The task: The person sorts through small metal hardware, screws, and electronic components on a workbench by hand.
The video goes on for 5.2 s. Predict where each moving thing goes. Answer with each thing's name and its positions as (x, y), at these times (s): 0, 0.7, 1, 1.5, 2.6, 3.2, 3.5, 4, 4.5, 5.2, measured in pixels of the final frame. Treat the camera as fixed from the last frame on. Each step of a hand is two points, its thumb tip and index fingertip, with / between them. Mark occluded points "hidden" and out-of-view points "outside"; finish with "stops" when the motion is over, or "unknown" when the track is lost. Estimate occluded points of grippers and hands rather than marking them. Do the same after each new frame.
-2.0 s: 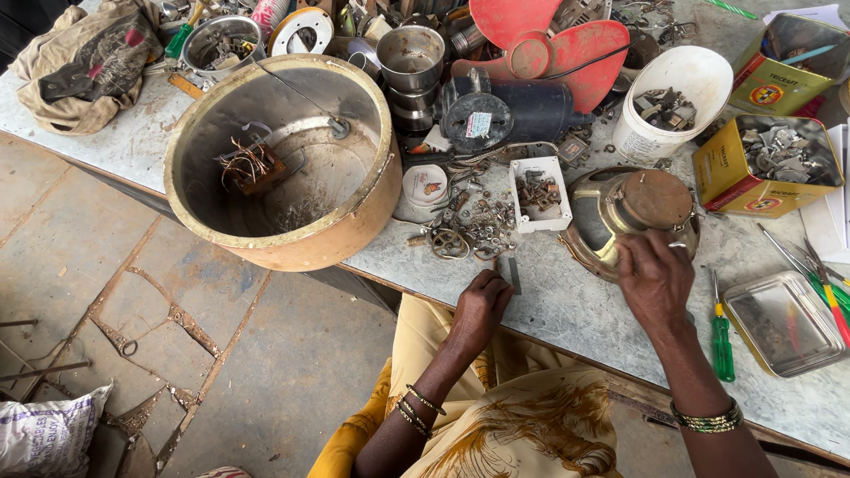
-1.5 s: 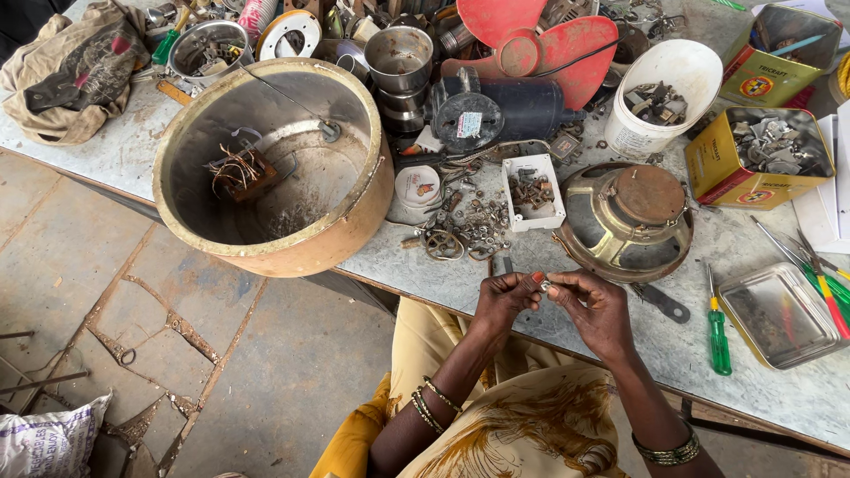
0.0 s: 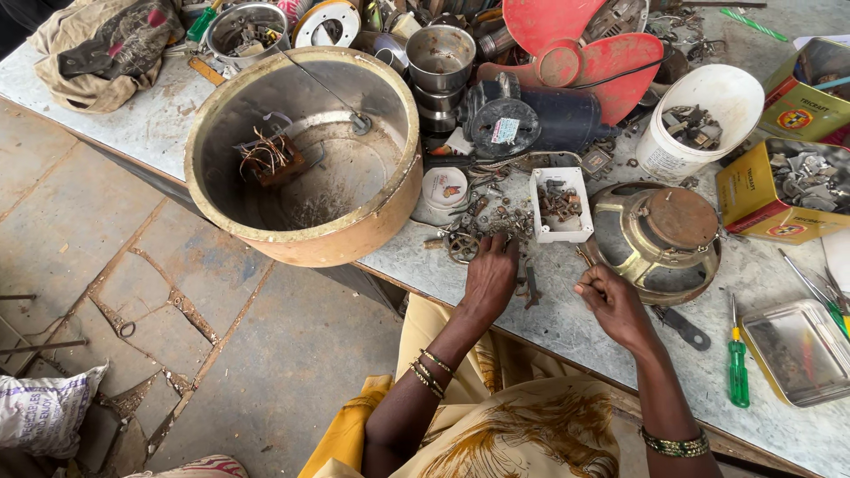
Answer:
left hand: (510, 260)/(511, 248) (501, 245)/(505, 233) (500, 248)/(502, 241) (528, 251)/(539, 254) (555, 252)/(567, 266) (568, 269)/(569, 258) (542, 290)/(544, 277) (550, 267)/(545, 269) (514, 272)/(516, 270) (519, 276)/(516, 272)
right hand: (576, 289)/(582, 289) (594, 278)/(593, 278) (571, 275)/(572, 272) (568, 282)/(570, 275) (590, 293)/(592, 290) (842, 151)/(819, 158) (735, 211)/(720, 210) (571, 302)/(576, 300) (574, 292)/(579, 289) (591, 281)/(590, 274)

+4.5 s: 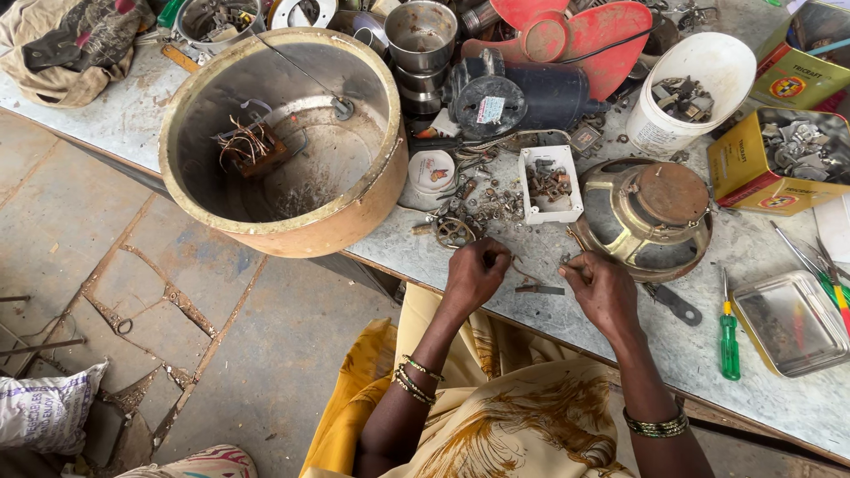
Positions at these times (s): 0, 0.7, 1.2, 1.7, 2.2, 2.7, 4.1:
flat grey metal strip: (541, 289) (541, 289) (541, 289) (548, 276) (516, 256) hidden (498, 260)
short brown wire piece: (525, 272) (525, 272) (525, 272) (503, 260) hidden hidden hidden
left hand: (503, 257)/(505, 255) (510, 261)/(507, 256) (489, 259)/(482, 259) (536, 285)/(534, 281) (512, 263)/(506, 261) (510, 268)/(502, 261) (502, 267)/(494, 261)
right hand: (565, 274)/(571, 271) (582, 262)/(582, 255) (575, 261)/(572, 262) (584, 265)/(581, 266) (657, 223)/(663, 221) (609, 194)/(609, 190) outside

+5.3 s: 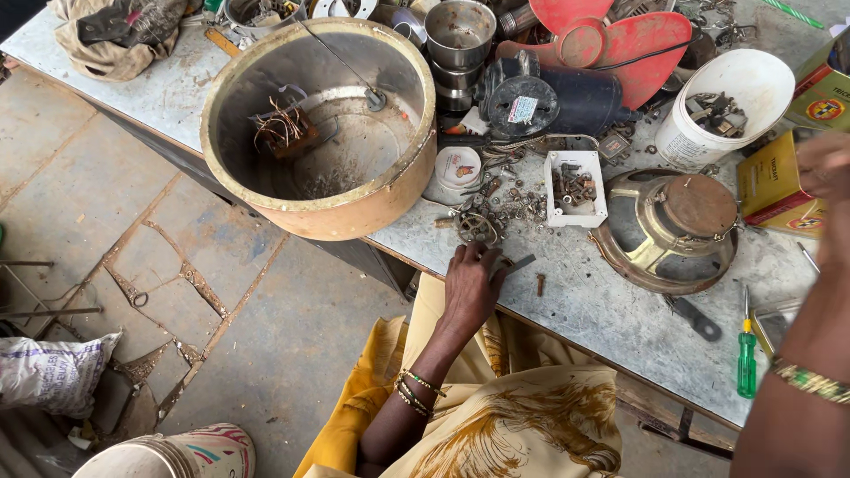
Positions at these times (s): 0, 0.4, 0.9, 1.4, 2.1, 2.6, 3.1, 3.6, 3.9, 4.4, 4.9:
flat grey metal strip: (518, 264) (561, 256) (620, 245) (687, 233) (684, 208) (577, 188) stops
rusty bolt: (541, 283) (541, 283) (541, 283) (541, 283) (541, 283) (593, 282) (599, 271) hidden hidden hidden hidden
left hand: (506, 272)/(500, 252) (522, 269)/(519, 263) (575, 273)/(571, 272) (518, 273)/(514, 267) (519, 269)/(515, 264) (519, 270)/(516, 264) (517, 271)/(514, 265) (516, 271)/(513, 267) (515, 272)/(512, 266) (515, 274)/(512, 268) (468, 239)/(473, 211)
right hand: (833, 159)/(823, 148) (539, 282)/(544, 278) (589, 271)/(584, 267) (706, 232)/(716, 230) (675, 210)/(674, 208) (598, 281)/(604, 284) (597, 287)/(591, 263) (667, 250)/(674, 242) (686, 231)/(691, 229) (610, 199)/(609, 185) (554, 268)/(551, 256)

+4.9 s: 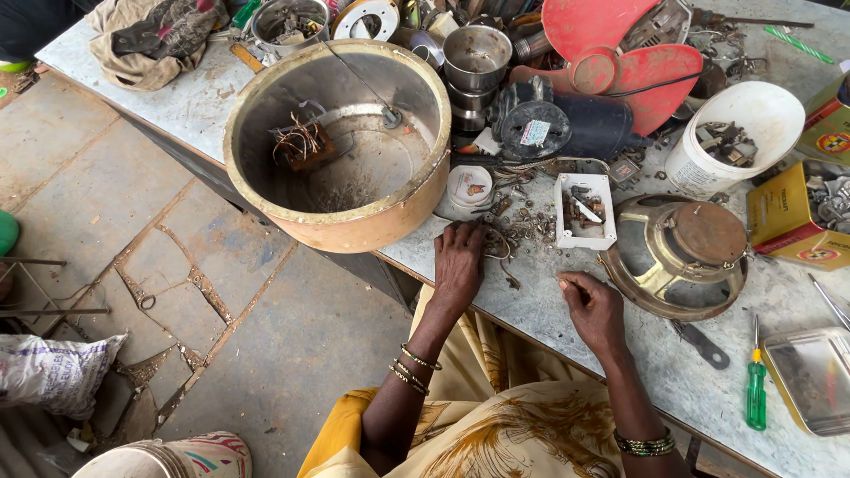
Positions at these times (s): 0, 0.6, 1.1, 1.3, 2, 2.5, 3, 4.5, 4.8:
small spoked metal wheel: (493, 243) (528, 271) (620, 272) (609, 291) (656, 285) (668, 258) (673, 269) (698, 277) (703, 295)
thin white wire: hidden (511, 250) (594, 265) (565, 282) (480, 226) (384, 141) stops
left hand: (477, 253)/(484, 226) (514, 293)/(526, 273) (534, 283)/(531, 247) (569, 287)/(562, 247) (511, 247)/(518, 228) (381, 177)/(360, 159) (513, 282)/(514, 271) stops
right hand: (561, 287)/(559, 275) (548, 255)/(540, 251) (630, 270)/(624, 264) (628, 284)/(621, 275) (662, 277)/(662, 275) (685, 268)/(688, 265) (693, 266)/(696, 262) (724, 271)/(722, 273) (736, 294)/(727, 286)

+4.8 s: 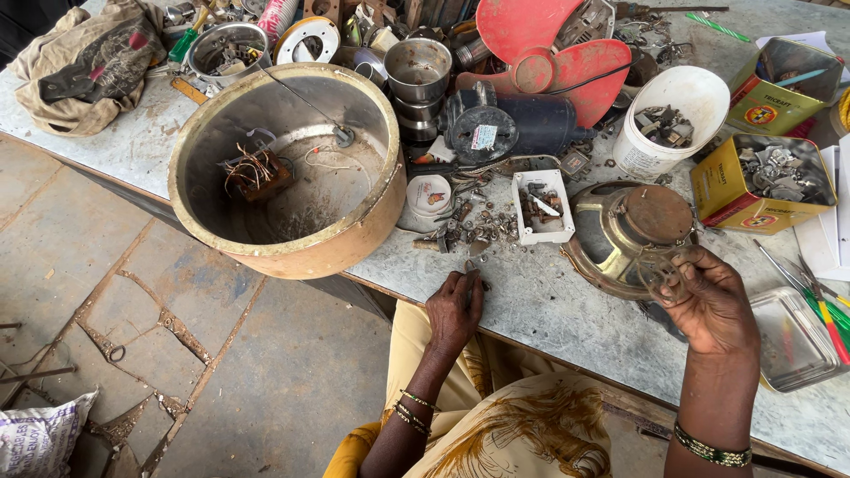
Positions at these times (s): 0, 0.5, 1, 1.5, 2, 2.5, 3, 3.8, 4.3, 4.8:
small spoked metal wheel: (660, 275) (660, 257) (692, 243) (780, 168) hidden hidden hidden hidden hidden hidden
small flat rusty metal piece: (477, 247) (477, 247) (477, 247) (477, 247) (477, 247) (473, 256) (536, 277) (529, 268) stops
left hand: (478, 282)/(477, 272) (477, 285)/(476, 275) (479, 284)/(478, 274) (480, 287)/(478, 279) (475, 286)/(474, 278) (445, 272)/(444, 264) (457, 278)/(459, 269) (460, 280)/(462, 269) (494, 243)/(492, 238) (514, 275)/(517, 266)
right hand: (688, 271)/(680, 264) (677, 258)/(675, 251) (711, 241)/(715, 233) outside (627, 238)/(618, 229) (498, 273)/(475, 251) (555, 286)/(548, 276) (534, 301)/(537, 295) (597, 317)/(604, 312) (592, 303)/(593, 295)

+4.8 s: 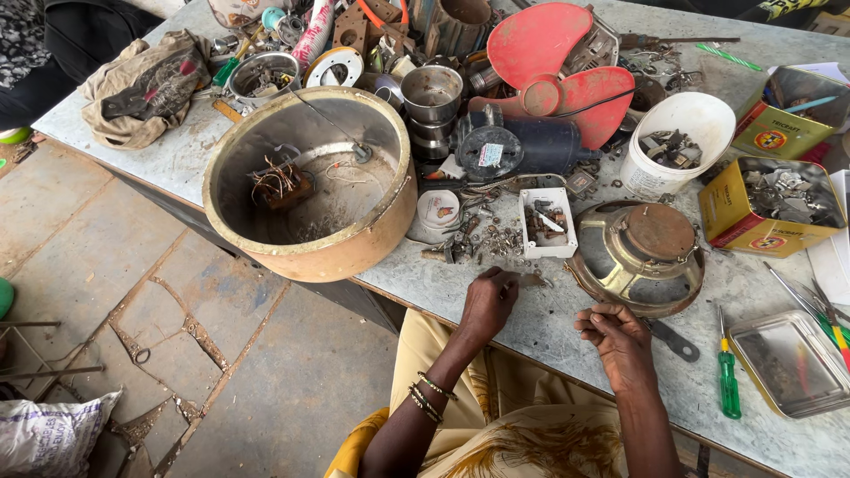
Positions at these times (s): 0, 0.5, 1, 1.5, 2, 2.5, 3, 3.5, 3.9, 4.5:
left hand: (516, 285)/(519, 276) (499, 260)/(497, 255) (498, 287)/(500, 286) (497, 289)/(494, 277) (488, 286)/(486, 280) (477, 281)/(476, 274) stops
right hand: (595, 317)/(596, 310) (593, 296)/(579, 291) (582, 298)/(575, 291) (542, 298)/(536, 290) (510, 297)/(507, 282) (518, 309)/(522, 307) (525, 310)/(529, 301) (556, 309)/(561, 306) (545, 314)/(546, 304) (583, 310)/(588, 307)

